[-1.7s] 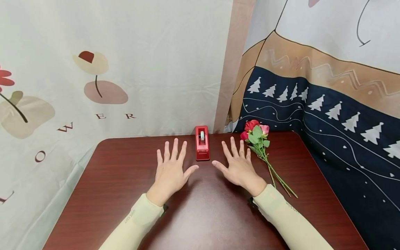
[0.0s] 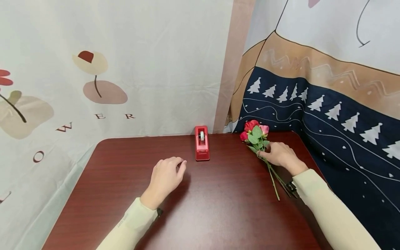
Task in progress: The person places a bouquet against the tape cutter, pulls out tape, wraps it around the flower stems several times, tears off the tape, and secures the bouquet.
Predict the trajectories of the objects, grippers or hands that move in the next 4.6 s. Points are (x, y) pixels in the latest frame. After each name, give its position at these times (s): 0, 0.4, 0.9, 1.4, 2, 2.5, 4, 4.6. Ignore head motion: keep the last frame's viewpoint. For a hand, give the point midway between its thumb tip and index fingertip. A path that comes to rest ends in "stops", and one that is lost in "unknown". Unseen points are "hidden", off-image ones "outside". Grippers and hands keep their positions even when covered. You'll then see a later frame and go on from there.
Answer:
bouquet of red and pink roses: (259, 144) (258, 144) (258, 143) (259, 142) (252, 138) (228, 142) (175, 168) (175, 169)
left hand: (178, 163) (178, 165) (178, 165) (178, 165) (179, 164) (174, 156) (186, 163) (189, 166)
right hand: (258, 154) (256, 159) (255, 157) (259, 151) (253, 150) (233, 152) (186, 172) (189, 174)

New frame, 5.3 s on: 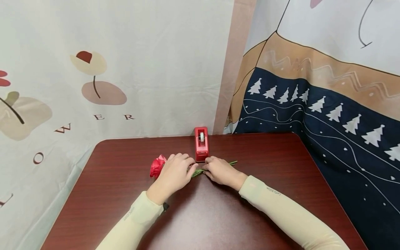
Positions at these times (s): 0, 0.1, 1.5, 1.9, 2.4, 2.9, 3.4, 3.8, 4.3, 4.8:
left hand: (190, 167) (190, 167) (192, 156) stops
right hand: (198, 172) (198, 172) (200, 150) (198, 150) (197, 150) (197, 148) (198, 154) (198, 160) (199, 161) (197, 165)

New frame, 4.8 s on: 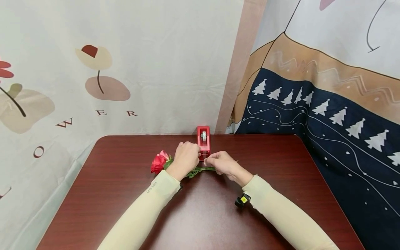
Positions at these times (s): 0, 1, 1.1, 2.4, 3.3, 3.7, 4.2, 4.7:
left hand: (193, 156) (192, 157) (192, 157) (193, 156) (195, 172) stops
right hand: (199, 164) (201, 165) (201, 165) (200, 172) stops

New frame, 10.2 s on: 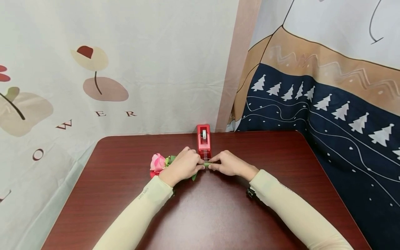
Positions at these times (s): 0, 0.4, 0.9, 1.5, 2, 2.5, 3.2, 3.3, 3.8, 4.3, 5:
bouquet of red and pink roses: (173, 165) (173, 166) (173, 167) (174, 167) (173, 163) (173, 161) (173, 160) (173, 159) (173, 158) (174, 156) (173, 155)
left hand: (199, 168) (198, 167) (198, 167) (194, 167) (196, 164) (194, 165) (193, 162) (193, 163) (195, 164) (197, 162) (194, 163)

